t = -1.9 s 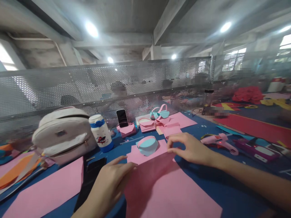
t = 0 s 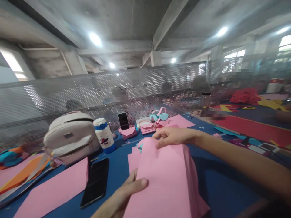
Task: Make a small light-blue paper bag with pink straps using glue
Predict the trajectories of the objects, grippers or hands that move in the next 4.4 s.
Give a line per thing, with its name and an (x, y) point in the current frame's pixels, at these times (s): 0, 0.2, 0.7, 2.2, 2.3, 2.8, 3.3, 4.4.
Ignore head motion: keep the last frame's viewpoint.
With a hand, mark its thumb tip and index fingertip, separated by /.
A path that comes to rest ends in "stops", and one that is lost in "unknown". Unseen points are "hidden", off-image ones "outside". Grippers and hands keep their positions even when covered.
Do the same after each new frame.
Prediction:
large creased pink paper sheet: (166, 179) (163, 183) (186, 191) (187, 186) (189, 187) (187, 189) (187, 189) (186, 187)
left hand: (146, 177)/(155, 168) (134, 167)/(139, 160) (159, 179)/(157, 177) (164, 207)/(160, 188) outside/(163, 195) (152, 170)/(149, 176) (151, 168)/(148, 174) (148, 165)/(145, 174)
right hand: (154, 148)/(155, 150) (162, 160)/(158, 157) (181, 178)/(181, 167) (153, 154)/(159, 156) (153, 153)/(158, 156) (152, 165)/(157, 170) (150, 168)/(152, 172) (152, 166)/(154, 170)

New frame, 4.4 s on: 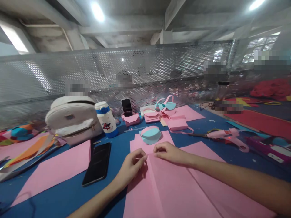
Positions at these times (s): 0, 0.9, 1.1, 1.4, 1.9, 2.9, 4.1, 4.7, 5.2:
narrow pink paper strip: hidden hidden hidden hidden (146, 157) (145, 158) (146, 161) (145, 161) (146, 164)
left hand: (150, 155)/(146, 162) (155, 164)/(147, 168) (155, 164)/(148, 167) (156, 167)/(148, 170) (154, 162)/(147, 165) (153, 163)/(144, 168) (152, 171)/(143, 172) (151, 174)/(143, 177) (150, 179)/(142, 179)
right hand: (154, 156)/(156, 159) (154, 156)/(159, 158) (155, 156)/(159, 158) (154, 157)/(159, 158) (154, 151)/(157, 154) (156, 150)/(157, 153) (157, 150)/(162, 155) stops

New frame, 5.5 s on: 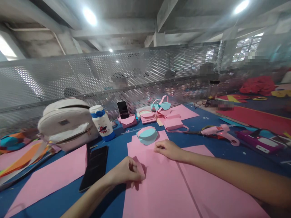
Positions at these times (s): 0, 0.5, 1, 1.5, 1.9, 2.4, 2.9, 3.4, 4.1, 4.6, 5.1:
large creased pink paper sheet: (186, 183) (186, 183) (186, 182) (186, 182) (186, 183) (188, 182) (180, 172) (179, 168) stops
narrow pink paper strip: (140, 168) (143, 168) (143, 172) (139, 169) (143, 176) (142, 189) (147, 157) (131, 170) (136, 176) (136, 178) (143, 181)
left hand: (145, 178)/(142, 182) (147, 181)/(137, 182) (145, 181)/(142, 183) (144, 185)/(142, 188) (147, 187)/(143, 190) (150, 187)/(140, 190) (141, 161)/(139, 165) (138, 160)/(139, 164) (135, 166)/(139, 167) (137, 167)/(140, 169) (137, 170)/(139, 171)
right hand: (154, 150)/(159, 154) (154, 150)/(159, 153) (154, 150)/(159, 154) (154, 151)/(159, 154) (154, 151)/(158, 154) (154, 147)/(156, 150) (152, 168)/(143, 156) (152, 170)/(143, 157) (153, 175)/(142, 166) (153, 174)/(142, 167) (153, 176)/(143, 171)

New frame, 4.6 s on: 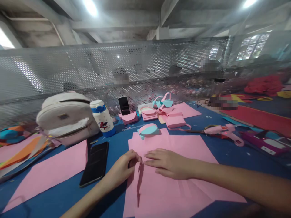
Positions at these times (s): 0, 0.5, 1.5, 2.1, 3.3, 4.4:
large creased pink paper sheet: (183, 167) (183, 167) (182, 162) (183, 160) (182, 158) (182, 157)
narrow pink paper strip: (137, 175) (144, 178) (143, 179) (140, 178) (141, 178) (132, 180)
left hand: (138, 164)/(141, 166) (138, 167)/(140, 168) (145, 166)/(145, 167) (147, 167)/(145, 169) (149, 170)/(144, 172) (148, 176)/(144, 179)
right hand: (155, 172)/(144, 164) (154, 174)/(144, 168) (150, 164)/(150, 167) (151, 162)/(152, 165) (154, 158)/(156, 161) (154, 155)/(156, 159)

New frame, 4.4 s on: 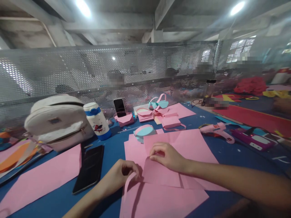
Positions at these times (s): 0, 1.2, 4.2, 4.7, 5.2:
large creased pink paper sheet: (177, 157) (168, 159) (70, 176) stops
narrow pink paper strip: (128, 183) (122, 186) (163, 165) (170, 173) (172, 177)
left hand: (144, 178)/(140, 182) (143, 189)/(143, 194) unknown
right hand: (150, 157)/(152, 160) (143, 147)/(145, 150) (171, 156)/(164, 156) (176, 173)/(169, 168) (177, 179)/(173, 182)

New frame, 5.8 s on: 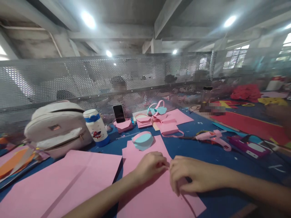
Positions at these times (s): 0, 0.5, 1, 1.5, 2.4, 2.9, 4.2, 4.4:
narrow pink paper strip: (170, 167) (155, 172) (151, 164) (150, 164) (150, 170) (150, 172) (155, 167) (154, 169)
left hand: (166, 166)/(168, 170) (152, 164)/(138, 178) (145, 161)/(144, 174) (142, 165)/(143, 166) (153, 171)/(152, 165) (157, 168)/(157, 175) (155, 166)/(153, 174) (156, 168)/(154, 175)
right hand: (181, 188)/(180, 199) (165, 172)/(165, 167) (155, 163)/(159, 163) (158, 165)/(161, 165) (159, 170)/(161, 167) (159, 172)/(161, 170) (156, 166)/(161, 163) (156, 173)/(156, 170)

